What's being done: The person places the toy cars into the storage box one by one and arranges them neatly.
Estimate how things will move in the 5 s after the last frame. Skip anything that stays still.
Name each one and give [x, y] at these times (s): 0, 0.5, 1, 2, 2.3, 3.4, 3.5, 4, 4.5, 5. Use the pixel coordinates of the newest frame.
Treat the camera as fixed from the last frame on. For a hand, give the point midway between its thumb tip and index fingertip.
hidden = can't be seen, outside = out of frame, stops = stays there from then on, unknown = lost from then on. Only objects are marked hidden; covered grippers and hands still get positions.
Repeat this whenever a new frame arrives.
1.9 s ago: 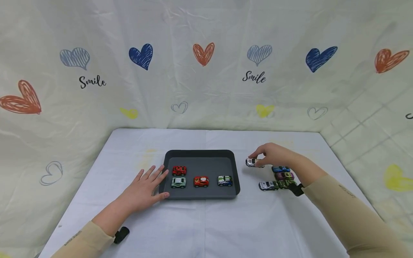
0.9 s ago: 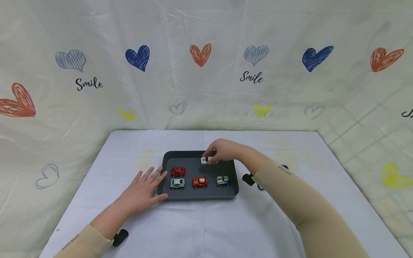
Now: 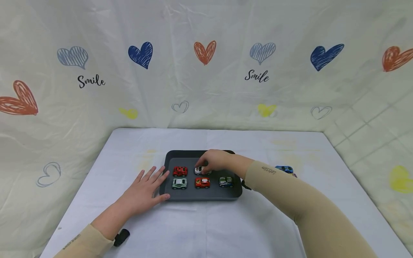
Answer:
white and black toy police car: [271, 187] [271, 187] [271, 187] [271, 187] [271, 187] [271, 186] [270, 184] [265, 176] [244, 166] [227, 163]
right hand: [203, 172] [203, 168] [210, 166] [257, 176] [269, 181] [276, 188] [275, 186] [270, 176] [248, 167] [231, 165]

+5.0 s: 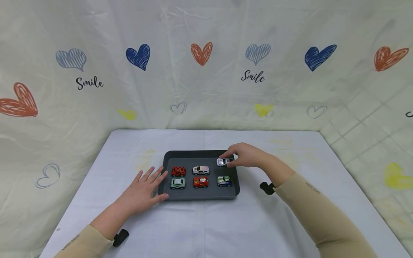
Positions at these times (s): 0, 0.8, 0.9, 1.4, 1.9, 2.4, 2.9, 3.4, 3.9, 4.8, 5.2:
blue toy car: [281, 167] [281, 167] [281, 167] [281, 167] [281, 167] [281, 167] [281, 167] [280, 168] [280, 167] [271, 159] [256, 157]
right hand: [229, 164] [227, 170] [227, 170] [226, 165] [235, 161] [263, 166] [283, 167] [285, 168] [284, 168] [275, 160] [260, 157]

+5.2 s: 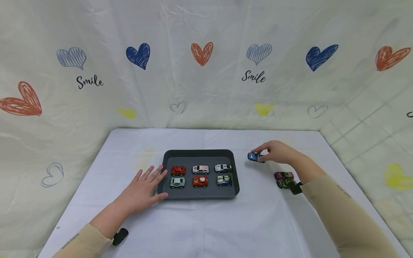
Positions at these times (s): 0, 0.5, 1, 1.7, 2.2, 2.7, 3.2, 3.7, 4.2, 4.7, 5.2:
blue toy car: [256, 157] [227, 154] [201, 156] [184, 158] [181, 163] stops
right hand: [260, 157] [232, 154] [205, 156] [187, 159] [185, 162] [184, 163] [183, 162] [190, 158] [209, 154] [247, 161] [280, 168]

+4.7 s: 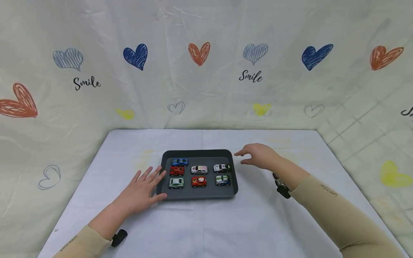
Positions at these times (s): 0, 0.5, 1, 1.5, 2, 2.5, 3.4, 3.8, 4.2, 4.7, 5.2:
purple and lime toy car: [281, 174] [281, 174] [281, 174] [280, 173] [280, 173] [277, 168] [253, 158] [230, 154] [213, 153] [205, 158] [202, 161]
right hand: [245, 161] [278, 167] [286, 174] [285, 174] [284, 174] [281, 169] [257, 158] [233, 155] [216, 154] [208, 159] [206, 162]

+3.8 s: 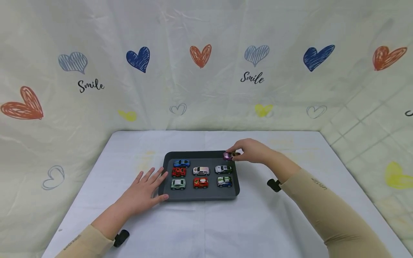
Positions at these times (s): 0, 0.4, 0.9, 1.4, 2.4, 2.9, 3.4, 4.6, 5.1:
purple and lime toy car: [231, 156] [214, 154] [206, 159] [203, 162] stops
right hand: [234, 157] [217, 155] [209, 161] [207, 163] [205, 162] [205, 161] [208, 159] [255, 167] [277, 174]

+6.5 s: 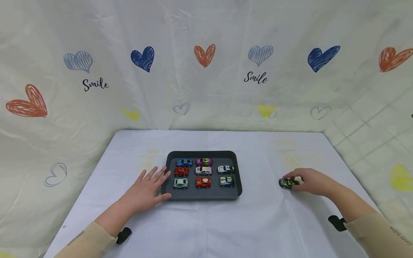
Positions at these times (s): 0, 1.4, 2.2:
green camouflage toy car: [288, 183] [234, 156] [226, 158]
right hand: [294, 185] [238, 158] [229, 160]

